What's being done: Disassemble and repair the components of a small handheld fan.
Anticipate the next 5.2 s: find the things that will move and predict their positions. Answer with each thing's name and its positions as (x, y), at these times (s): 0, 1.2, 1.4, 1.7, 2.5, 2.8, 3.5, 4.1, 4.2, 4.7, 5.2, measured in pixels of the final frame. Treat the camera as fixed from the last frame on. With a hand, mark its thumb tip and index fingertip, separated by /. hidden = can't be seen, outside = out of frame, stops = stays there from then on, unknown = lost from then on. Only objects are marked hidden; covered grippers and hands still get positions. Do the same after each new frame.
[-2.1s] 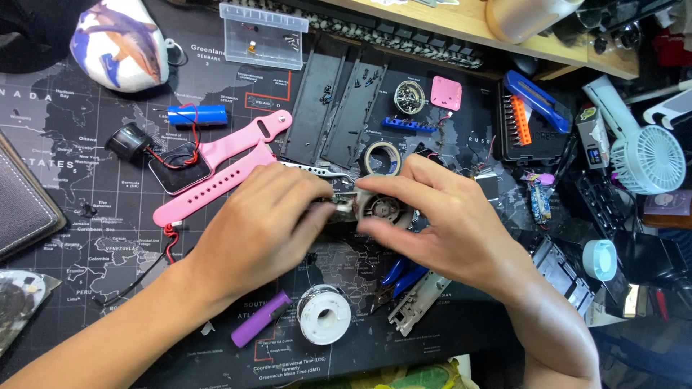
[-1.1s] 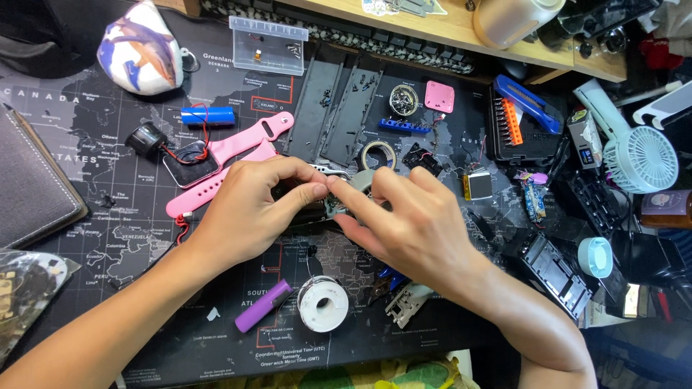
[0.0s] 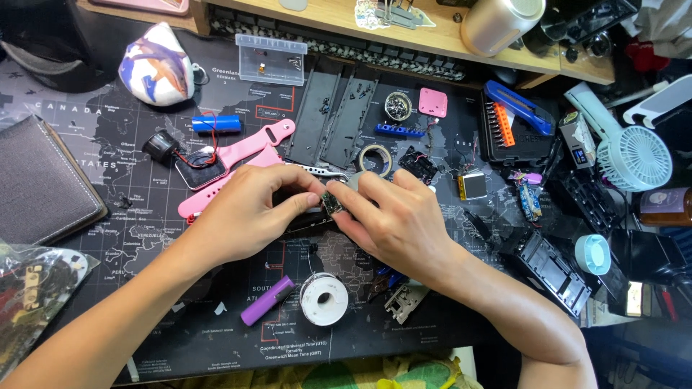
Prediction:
orange and black screwdriver: hidden (395, 180) (391, 181) (389, 183) (386, 187) (386, 188) (387, 190) (374, 200) (375, 200) (348, 215) (341, 223)
right hand: (334, 208)/(333, 185) (419, 155)/(431, 111) (402, 161)/(414, 121) (400, 164)/(409, 125) (396, 171)/(401, 136) (393, 171)/(402, 139) (394, 170)/(405, 138) (389, 184)/(380, 157) (388, 188)/(383, 169) (375, 258)/(346, 239) (366, 267)/(332, 258)

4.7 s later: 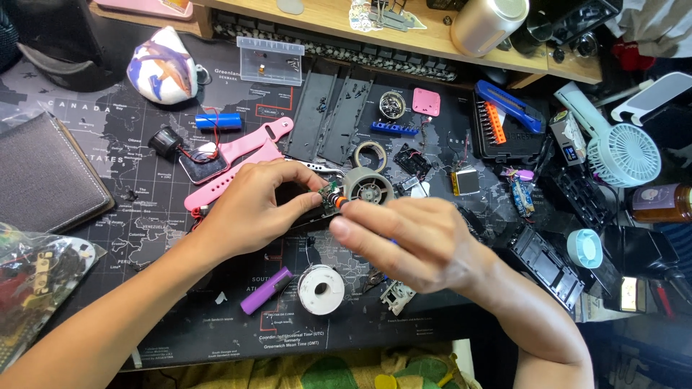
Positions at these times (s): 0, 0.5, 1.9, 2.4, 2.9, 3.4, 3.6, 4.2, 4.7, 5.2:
orange and black screwdriver: (342, 203) (335, 211) (347, 232) (339, 220) (344, 216) (361, 215) (368, 206) (370, 207) (364, 209) (353, 223)
right hand: (367, 244)/(339, 226) (359, 254)/(326, 243) (353, 251)/(321, 253) (350, 247)/(329, 233) (357, 240)/(346, 208) (364, 216)/(373, 171) (375, 202)/(390, 151) (369, 207)/(365, 203) (365, 217)/(366, 201) (363, 231)/(352, 217)

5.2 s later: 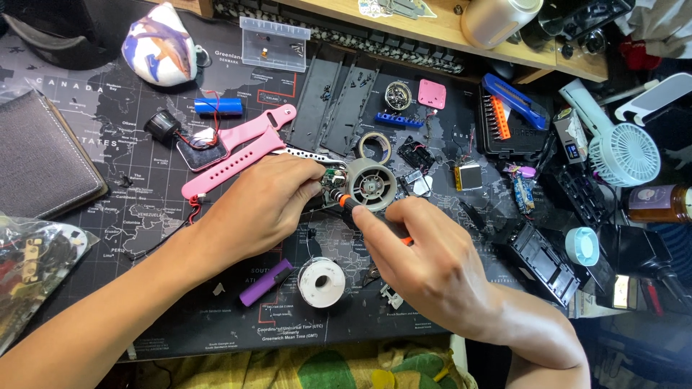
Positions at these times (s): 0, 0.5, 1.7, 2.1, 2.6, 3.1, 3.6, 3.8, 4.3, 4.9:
orange and black screwdriver: (360, 214) (379, 190) (393, 185) (379, 188) (392, 189) (377, 193) (381, 193) (365, 189) (376, 193) (441, 178)
left hand: (319, 186)/(316, 188) (314, 188)/(311, 182) (317, 196)/(326, 170) (317, 196)/(326, 170) (317, 198)/(327, 173) (315, 193)/(324, 167) (314, 192)/(324, 165) (312, 190)/(324, 164) (325, 205)/(335, 167) (346, 212)/(327, 163)
right hand: (370, 223)/(360, 208) (373, 194)/(378, 193) (384, 198)/(383, 174) (393, 196)/(390, 193) (384, 213)/(377, 177) (386, 198)/(385, 185) (380, 208)/(375, 171) (391, 203)/(372, 197) (399, 206)/(381, 198) (426, 192)/(448, 166)

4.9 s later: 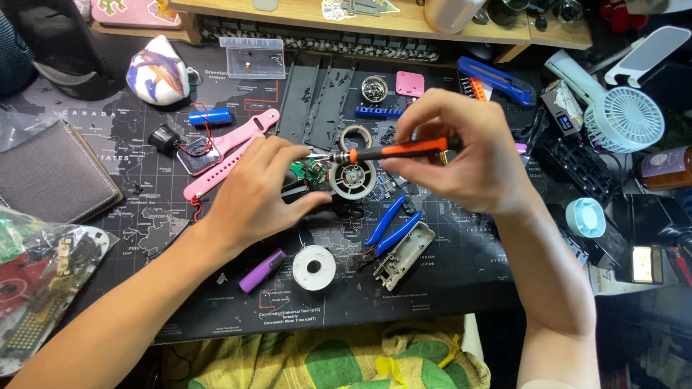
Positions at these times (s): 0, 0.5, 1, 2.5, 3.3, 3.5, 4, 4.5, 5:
opened grey handheld fan with circuit board: (318, 179) (316, 180) (316, 181) (325, 185) (328, 184) (326, 183) (328, 184) stops
orange and black screwdriver: (396, 150) (404, 122) (383, 136) (393, 131) (392, 133) stops
left hand: (329, 198)/(306, 154) (314, 192)/(318, 162) (310, 186)/(315, 165) (318, 194)/(332, 170) (324, 194)/(323, 176) (326, 195)/(321, 181) (323, 192)/(321, 186) (332, 201)/(323, 196) (328, 196)/(322, 196)
right hand: (385, 165)/(398, 137) (396, 129)/(395, 111) (395, 124)/(380, 121) (400, 120)/(383, 119) (399, 124)/(384, 120) (398, 126)/(383, 123) (397, 126)/(384, 123) (394, 127)/(382, 123) (392, 127)/(383, 124)

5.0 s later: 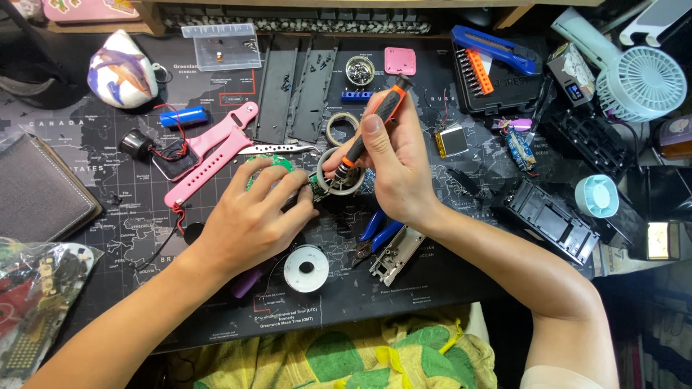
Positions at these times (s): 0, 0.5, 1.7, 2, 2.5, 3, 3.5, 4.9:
opened grey handheld fan with circuit board: (315, 186) (310, 185) (302, 183) (301, 182) (300, 184) (309, 186) (309, 185) (302, 188)
orange and black screwdriver: (369, 129) (359, 151) (349, 164) (354, 172) (341, 163) (352, 153) (345, 135) (305, 180)
left hand: (312, 196)/(305, 197) (307, 204)/(303, 190) (296, 189)/(297, 195) (296, 190)/(296, 195) (300, 195)/(295, 186) (317, 199)/(298, 177) (314, 201)/(293, 188) (314, 193)/(288, 190)
right hand: (371, 120)/(363, 115) (338, 159)/(347, 145) (330, 175)/(343, 155) (335, 185)/(344, 164) (330, 187)/(348, 113) (349, 171)/(398, 89) (341, 140)/(367, 84) (301, 193)/(301, 164)

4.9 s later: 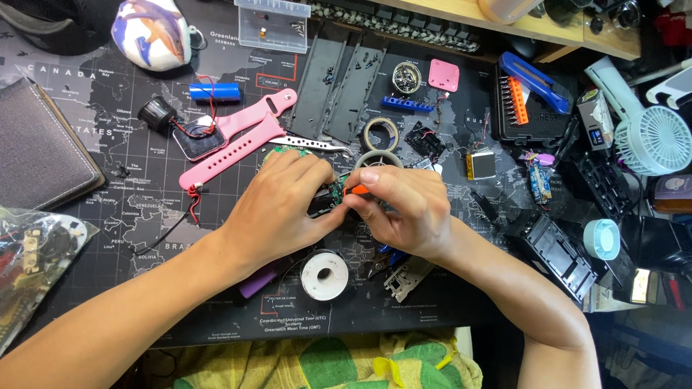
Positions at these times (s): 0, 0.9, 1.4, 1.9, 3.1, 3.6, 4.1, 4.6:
opened grey handheld fan with circuit board: (338, 192) (332, 191) (332, 194) (336, 192) (338, 194) (331, 196) (331, 199) (327, 201)
orange and black screwdriver: (360, 189) (350, 193) (343, 195) (342, 197) hidden hidden hidden hidden
right hand: (348, 200)/(364, 173) (352, 200)/(338, 190) (354, 196)/(334, 184) (362, 205)/(346, 202) (352, 199)/(338, 203) (342, 212)/(345, 201) (353, 222)/(334, 198) (354, 205)/(337, 194)

